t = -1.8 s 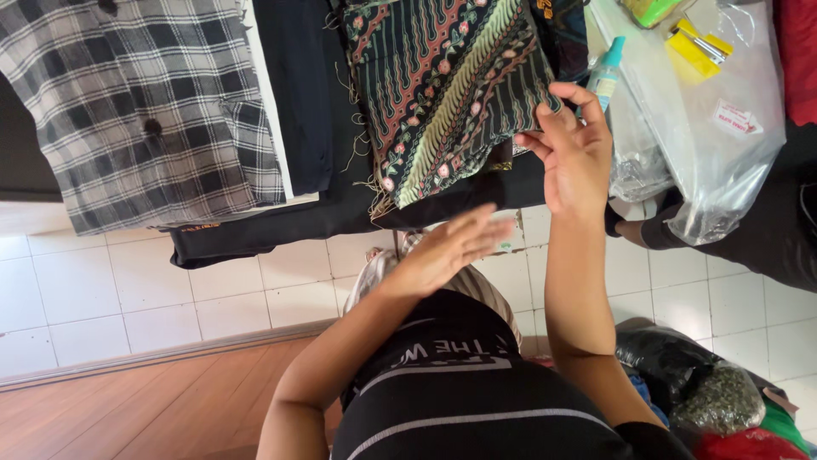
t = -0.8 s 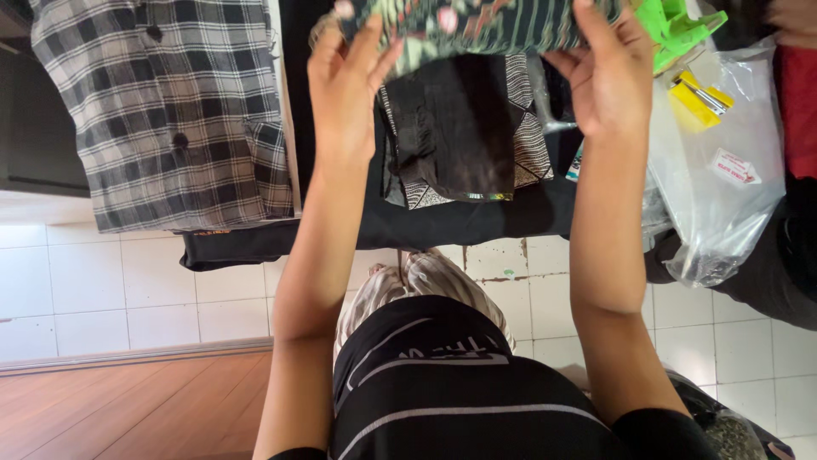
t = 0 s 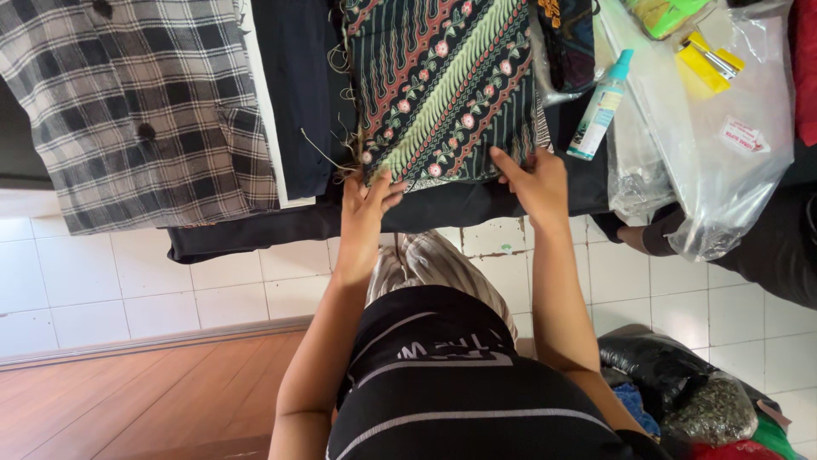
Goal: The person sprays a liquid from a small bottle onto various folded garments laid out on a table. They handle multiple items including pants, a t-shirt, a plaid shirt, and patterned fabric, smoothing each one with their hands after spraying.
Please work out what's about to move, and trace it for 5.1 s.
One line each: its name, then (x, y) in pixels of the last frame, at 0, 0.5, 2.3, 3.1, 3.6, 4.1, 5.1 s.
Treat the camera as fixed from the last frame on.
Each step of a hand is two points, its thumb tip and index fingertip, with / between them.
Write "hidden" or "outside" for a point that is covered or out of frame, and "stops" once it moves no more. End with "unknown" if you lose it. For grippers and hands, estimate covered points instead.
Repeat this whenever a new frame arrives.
folded floral batik fabric: (444, 79) (454, 74) outside (447, 75) (458, 78) (462, 76) (442, 74)
black and white diamond-patterned fabric: (514, 122) (514, 122) (514, 122) (514, 122) (514, 122) (437, 147) hidden
left hand: (381, 178)/(377, 171) (398, 166)/(413, 167) outside (411, 170)/(392, 166) (386, 202)/(397, 195) (387, 201)/(403, 199) (399, 166)/(390, 163)
right hand: (497, 151)/(508, 160) (526, 115)/(525, 99) outside (522, 135)/(556, 91) (454, 162)/(448, 143) (459, 152)/(463, 139) (498, 167)/(505, 129)

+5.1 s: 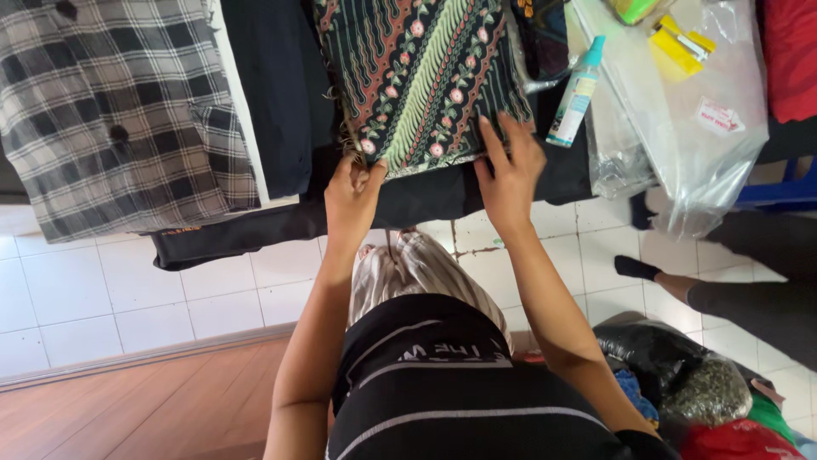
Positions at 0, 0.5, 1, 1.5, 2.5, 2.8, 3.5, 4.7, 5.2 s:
folded floral batik fabric: (421, 70) (428, 65) (439, 47) stops
small turquoise spray bottle: (576, 96) (576, 96) (576, 96) (576, 96) (576, 96) (512, 122) (477, 50) (530, 114) (578, 136)
left hand: (383, 163)/(373, 161) (382, 167)/(352, 150) (444, 118)/(429, 73) (437, 108)/(407, 71) (437, 110)/(410, 69) (435, 118)/(410, 79) (422, 130)/(398, 93) (437, 122)/(412, 70) (512, 147)/(510, 93)
right hand: (482, 161)/(486, 123) (493, 161)/(535, 126) (493, 108)/(537, 66) (389, 56)/(376, 14) (588, 87)/(641, 41) (513, 93)/(493, 79) (464, 68)/(476, 9) (520, 124)/(532, 88) (552, 134)/(595, 103)

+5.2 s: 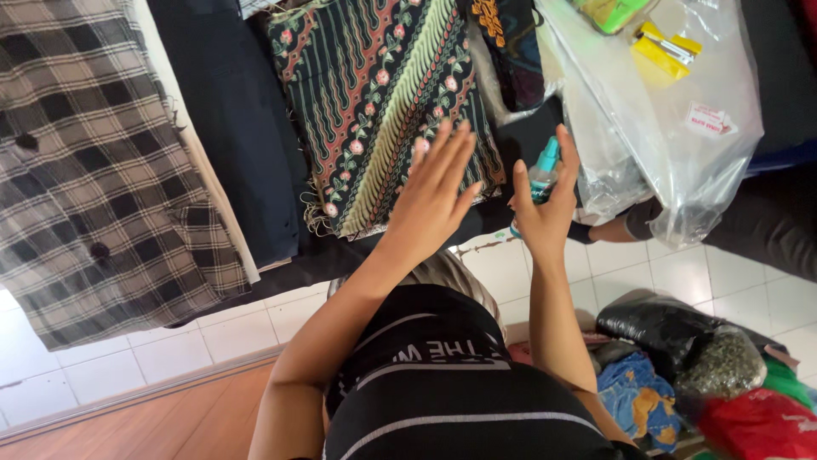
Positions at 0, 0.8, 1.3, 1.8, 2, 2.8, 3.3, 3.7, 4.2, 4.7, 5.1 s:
folded floral batik fabric: (380, 105) (366, 92) (361, 99) (368, 109) (379, 107) (353, 81) (344, 82) (341, 90) (370, 106) (375, 109) (359, 108)
small turquoise spray bottle: (540, 179) (500, 168) (483, 169) (509, 186) (526, 189) (479, 180) (482, 152) (461, 168) (508, 195) (517, 210) (520, 201)
left hand: (479, 186)/(469, 134) (387, 134)/(388, 99) (388, 140)/(394, 119) (430, 150)/(433, 118) (478, 199)/(472, 142) (381, 121)/(373, 90) (361, 125)/(357, 102) (375, 124)/(374, 79) (440, 165)/(476, 137) (471, 205)/(487, 160) (434, 166)/(442, 126)
right hand: (518, 168)/(558, 132) (483, 162)/(507, 136) (464, 162)/(487, 138) (492, 176)/(520, 150) (508, 177)/(541, 153) (466, 180)/(486, 148) (464, 141)/(492, 115) (442, 163)/(466, 134) (489, 186)/(520, 159) (500, 200)/(532, 174) (502, 193)/(535, 167)

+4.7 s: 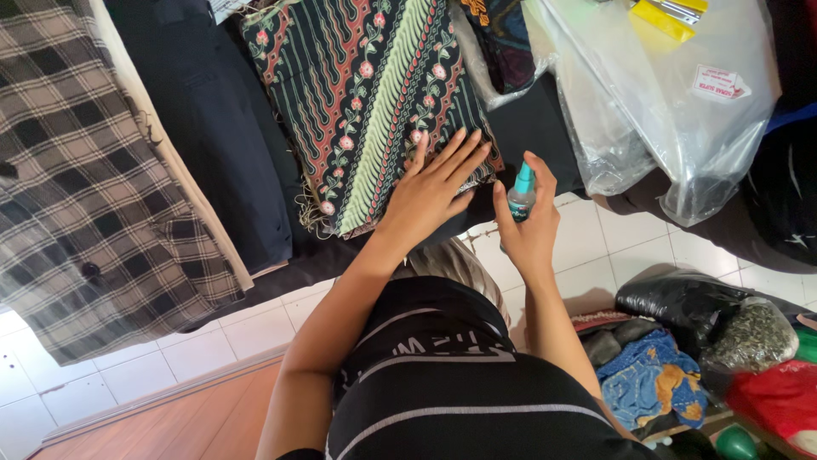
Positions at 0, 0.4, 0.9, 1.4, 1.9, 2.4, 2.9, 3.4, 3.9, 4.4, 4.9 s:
folded floral batik fabric: (364, 102) (347, 103) (346, 83) (343, 89) (349, 103) (364, 112) (341, 82) (330, 80) (331, 87) (349, 105) (376, 112)
small turquoise spray bottle: (521, 194) (524, 185) (473, 168) (471, 173) (506, 184) (525, 186) (474, 174) (460, 144) (464, 172) (504, 177) (543, 145)
black and white diamond-patterned fabric: (420, 121) (420, 121) (420, 121) (420, 121) (420, 121) (416, 104) (411, 85) (387, 72) (395, 65) hidden hidden
left hand: (472, 193)/(485, 146) (428, 156)/(432, 115) (387, 146)/(424, 109) (378, 151)/(414, 116) (425, 168)/(461, 132) (455, 187)/(486, 151) (375, 150)/(389, 116) (349, 143)/(364, 105) (349, 150)/(366, 112) (408, 154)/(433, 125) (473, 201)/(485, 160)
right hand: (500, 186)/(533, 156) (502, 178)/(536, 148) (456, 166)/(476, 138) (455, 169)/(472, 141) (488, 174)/(512, 148) (503, 176)/(535, 148) (455, 168)/(475, 142) (438, 141)/(457, 110) (443, 170)/(457, 144) (482, 174)/(501, 140) (524, 158)/(519, 125)

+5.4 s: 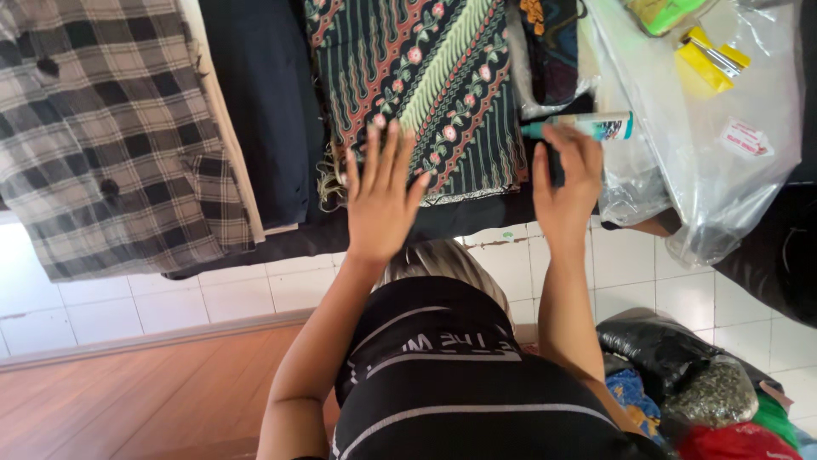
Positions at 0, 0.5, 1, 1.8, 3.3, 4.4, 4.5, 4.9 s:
folded floral batik fabric: (419, 87) (422, 97) (426, 90) (401, 86) outside outside outside (214, 10)
black and white diamond-patterned fabric: hidden hidden hidden (418, 164) outside hidden hidden hidden
left hand: (424, 178)/(404, 136) (390, 188)/(335, 173) (405, 165)/(369, 161) (331, 114)/(298, 91) unknown
right hand: (539, 152)/(547, 131) (491, 160)/(516, 158) (491, 145)/(496, 123) (493, 86)/(496, 57) outside (344, 54)/(364, 5) (337, 25)/outside (329, 54)/(350, 1)

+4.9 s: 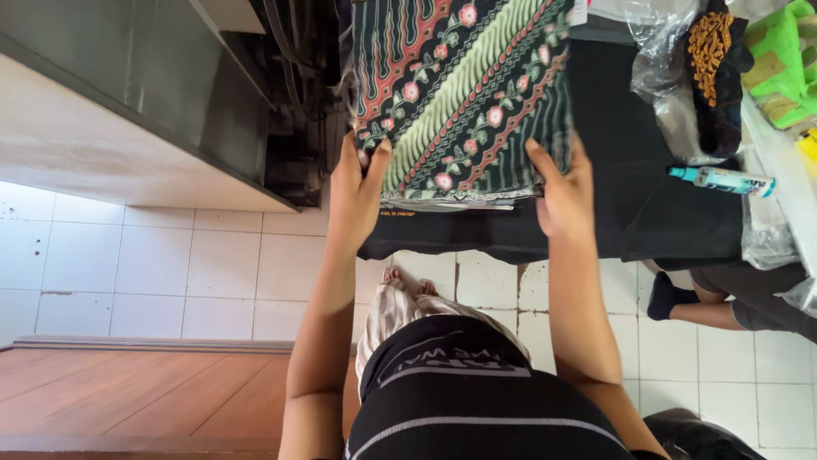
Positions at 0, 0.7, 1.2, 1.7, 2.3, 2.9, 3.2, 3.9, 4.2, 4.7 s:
folded floral batik fabric: (460, 87) (440, 79) (440, 79) (440, 79) (416, 86) (433, 74) stops
left hand: (386, 134)/(377, 122) (366, 125)/(301, 81) (437, 85)/(414, 24) (376, 105)/(374, 68) (359, 166)/(324, 127) (457, 7)/outside outside outside (451, 7)/outside outside
right hand: (536, 140)/(561, 101) (543, 127)/(606, 80) (448, 92)/(456, 38) (456, 81)/(462, 30) (452, 73)/(458, 26) (467, 19)/outside outside outside (467, 3)/outside outside

